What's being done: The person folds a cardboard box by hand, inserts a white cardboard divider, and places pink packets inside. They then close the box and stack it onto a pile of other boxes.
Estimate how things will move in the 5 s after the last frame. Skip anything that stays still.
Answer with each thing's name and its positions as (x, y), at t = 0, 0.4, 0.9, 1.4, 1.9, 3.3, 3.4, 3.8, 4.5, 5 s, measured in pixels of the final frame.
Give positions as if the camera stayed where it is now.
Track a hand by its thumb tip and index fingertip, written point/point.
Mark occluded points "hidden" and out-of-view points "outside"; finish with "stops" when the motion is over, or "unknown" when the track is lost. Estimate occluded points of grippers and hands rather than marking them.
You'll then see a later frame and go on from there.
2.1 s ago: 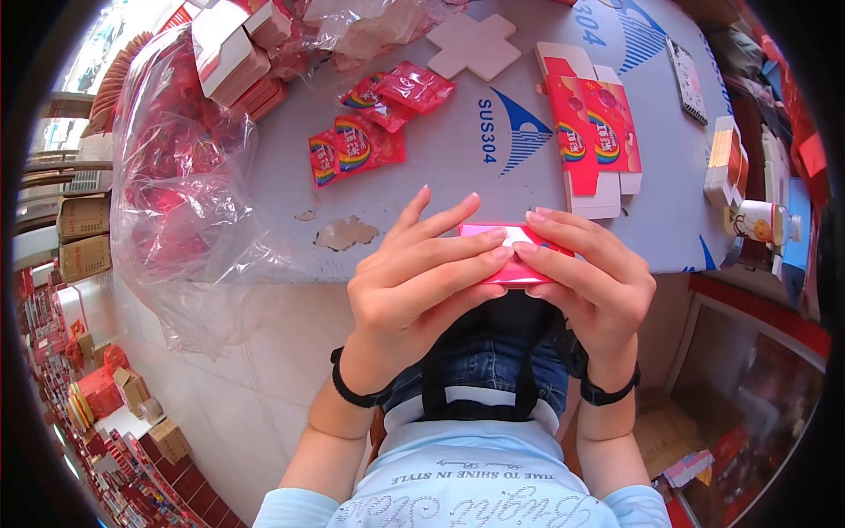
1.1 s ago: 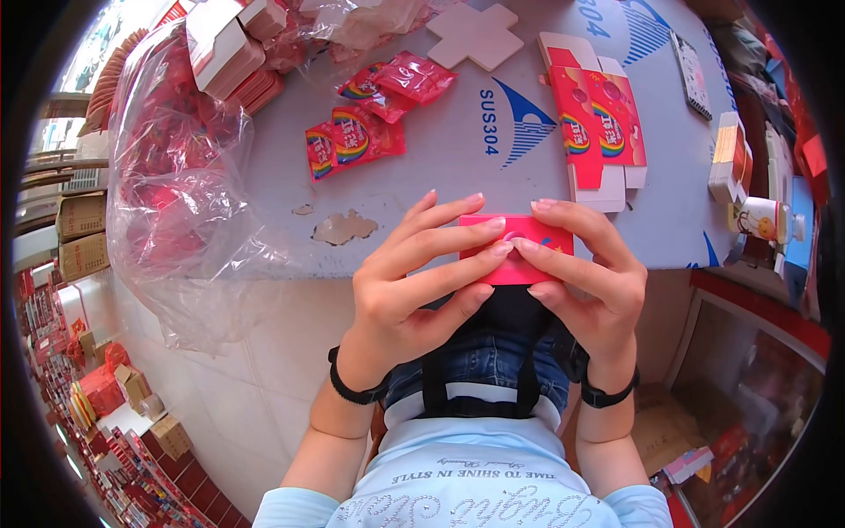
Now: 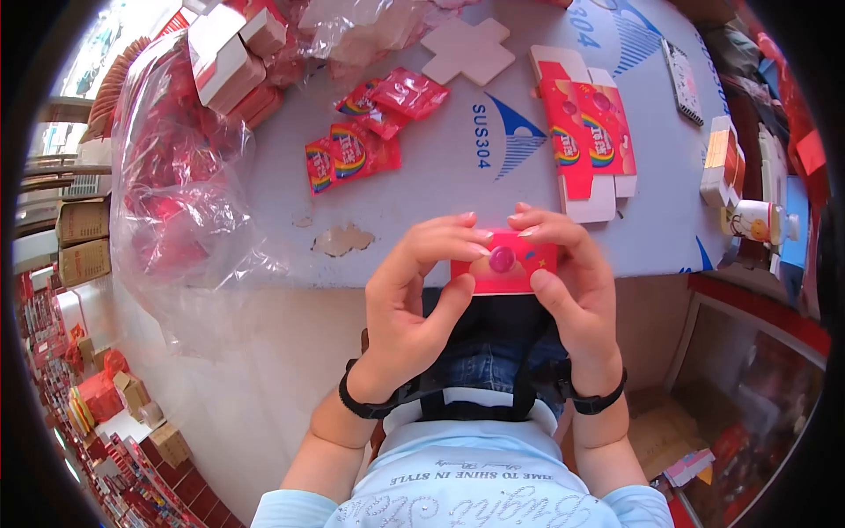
pink Skittles cardboard box: (503, 261) (506, 255) (591, 195) (678, 51) (623, 41) (641, 7) (629, 1) outside outside outside
left hand: (474, 287)/(480, 261) (489, 302)/(472, 212) (516, 201)/(500, 169) (665, 52)/(620, 24) (591, 21)/(567, 24) outside (632, 3)/outside outside outside (649, 16)/(619, 12)
right hand: (533, 280)/(523, 237) (539, 277)/(552, 184) (632, 250)/(640, 180) (715, 84)/(703, 73) (647, 27)/(646, 21) (667, 17)/(658, 27) (654, 10)/(643, 15) outside/(626, 2) outside (633, 4)/(638, 8)

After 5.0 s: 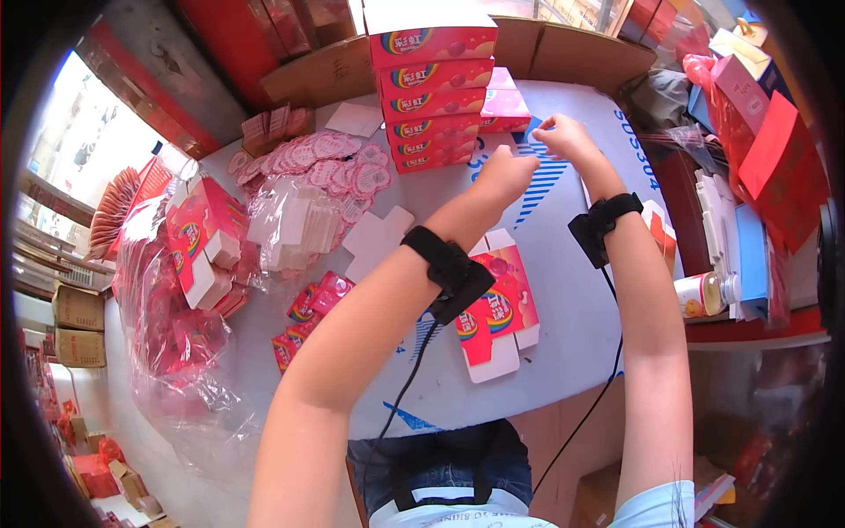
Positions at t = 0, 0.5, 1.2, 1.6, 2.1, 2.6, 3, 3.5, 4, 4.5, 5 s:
pink Skittles cardboard box: (495, 304) (495, 304) (488, 307) (488, 308) (487, 306) (486, 302) (496, 292) (462, 405) (417, 468) (430, 474) (437, 483)
left hand: (533, 160)/(511, 157) (466, 279)/(465, 274) (466, 291)/(474, 284) (463, 287)/(468, 277) (444, 280)/(451, 271) (445, 280)/(462, 280) (487, 302)/(490, 288) (417, 431)/(456, 383) (381, 498)/(459, 429) (403, 504)/(461, 426) (407, 512)/(464, 438)
right hand: (532, 130)/(541, 128) (525, 279)/(536, 270) (514, 288)/(519, 278) (510, 294)/(520, 281) (509, 293)/(521, 275) (508, 294)/(518, 279) (510, 287)/(518, 271) (497, 394)/(502, 342) (470, 441)/(486, 407) (450, 475)/(458, 454) (475, 509)/(457, 478)

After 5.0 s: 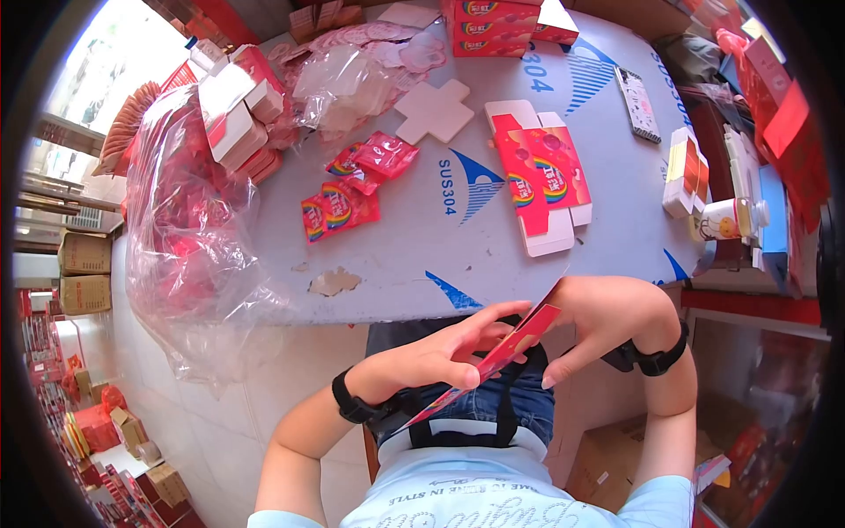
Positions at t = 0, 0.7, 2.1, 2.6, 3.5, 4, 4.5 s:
pink Skittles cardboard box: (499, 356) (510, 370) (451, 274) (464, 287) (482, 252) (476, 266) (452, 293)
left hand: (478, 380)/(527, 304) (488, 395)/(529, 330) (461, 310)/(410, 244) (452, 297)/(453, 282) (463, 300)/(466, 283) (450, 286)/(440, 251) (458, 352)/(457, 277)
right hand: (550, 389)/(524, 350) (563, 428)/(512, 385) (483, 338)/(487, 279) (498, 318)/(496, 293) (510, 298)/(509, 266) (504, 315)/(506, 285) (489, 373)/(525, 252)

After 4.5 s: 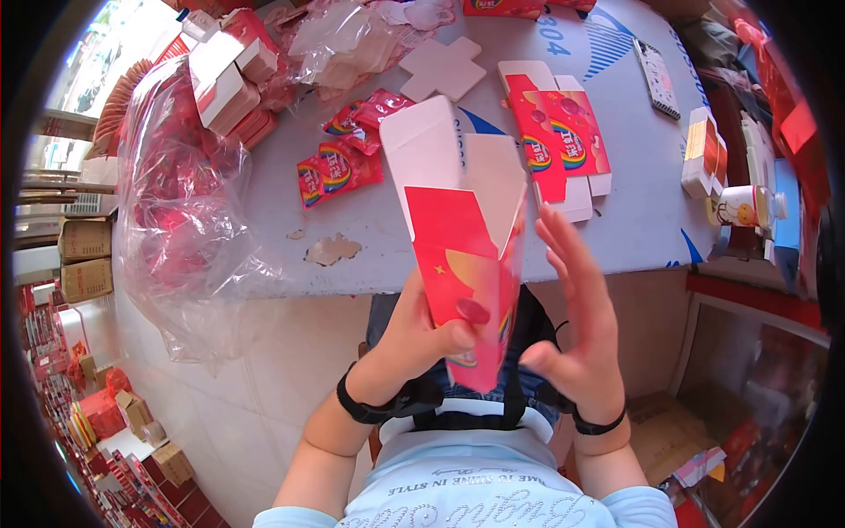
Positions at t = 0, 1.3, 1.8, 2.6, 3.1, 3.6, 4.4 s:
pink Skittles cardboard box: (465, 264) (508, 337) (506, 339) (503, 331) (501, 324) (502, 324) (494, 326)
left hand: (473, 334)/(469, 245) (477, 310)/(492, 278) (477, 309)/(489, 275) (490, 307)/(486, 266) (485, 295)/(484, 258) stops
right hand: (507, 359)/(550, 219) (551, 318)/(536, 272) (537, 318)/(534, 268) (540, 302)/(538, 263) (534, 293)/(533, 258) (534, 294)/(533, 258) (537, 298)/(525, 271)

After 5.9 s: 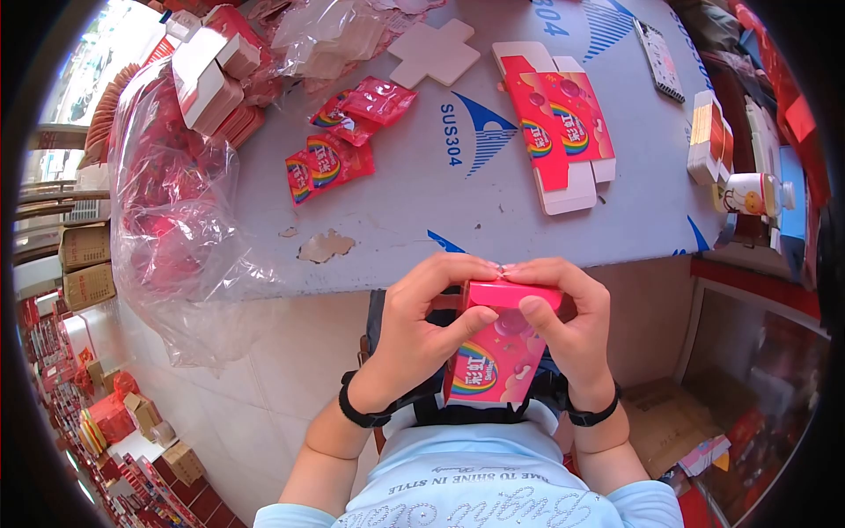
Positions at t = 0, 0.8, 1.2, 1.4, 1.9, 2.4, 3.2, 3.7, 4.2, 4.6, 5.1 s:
left hand: (494, 310)/(490, 274) (485, 295)/(484, 288) (488, 285)/(484, 280) (490, 294)/(491, 262) (483, 290)/(503, 265) (481, 292)/(502, 267) (473, 281)/(488, 289) (503, 323)/(503, 275) (508, 332)/(510, 281) (507, 339)/(511, 282) (506, 329)/(508, 278)
right hand: (519, 301)/(515, 275) (519, 296)/(512, 284) (532, 278)/(514, 274) (528, 279)/(514, 265) (521, 300)/(511, 270) (516, 309)/(508, 281) (531, 324)/(513, 293) (542, 316)/(526, 282) (530, 309)/(523, 285) (537, 301)/(525, 287) (549, 316)/(522, 285)

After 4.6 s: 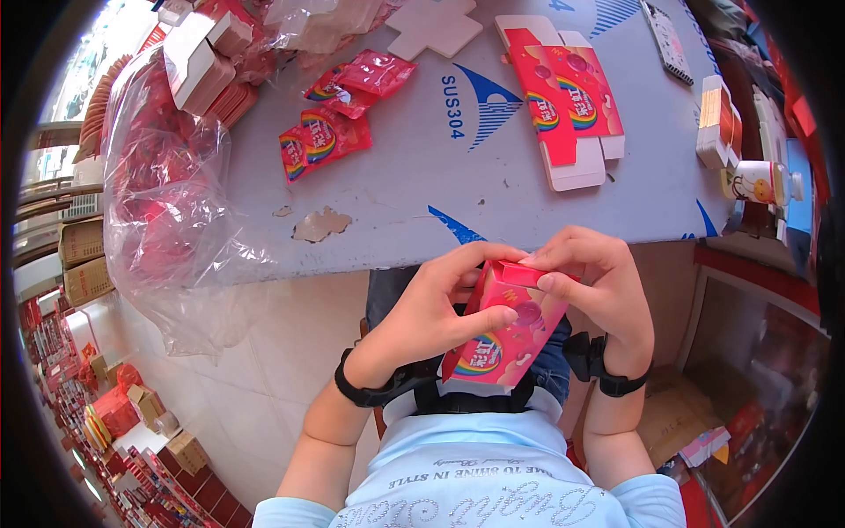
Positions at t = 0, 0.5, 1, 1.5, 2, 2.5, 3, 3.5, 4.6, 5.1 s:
pink Skittles cardboard box: (506, 329) (507, 330) (506, 333) (510, 330) (512, 292) (410, 199) stops
white cross-shaped cardboard divider: (434, 25) (434, 25) (434, 25) (434, 25) (434, 25) (434, 25) (434, 25) (429, 26) (485, 255) (488, 284)
left hand: (513, 322)/(518, 261) (513, 311)/(514, 256) (512, 302)/(513, 258) (520, 295)/(520, 257) (486, 251)/(481, 209) (371, 219)/(311, 176) (396, 222)/(333, 174) (369, 222)/(311, 178) (459, 280)/(455, 287) (477, 315)/(467, 295)
right hand: (545, 281)/(533, 266) (559, 297)/(530, 263) (562, 299)/(526, 263) (546, 326)/(510, 258) (542, 303)/(534, 189) (532, 195)/(539, 106) (461, 70)/(487, 30) (448, 56)/(474, 21) (504, 329)/(472, 208) (503, 307)/(493, 243)

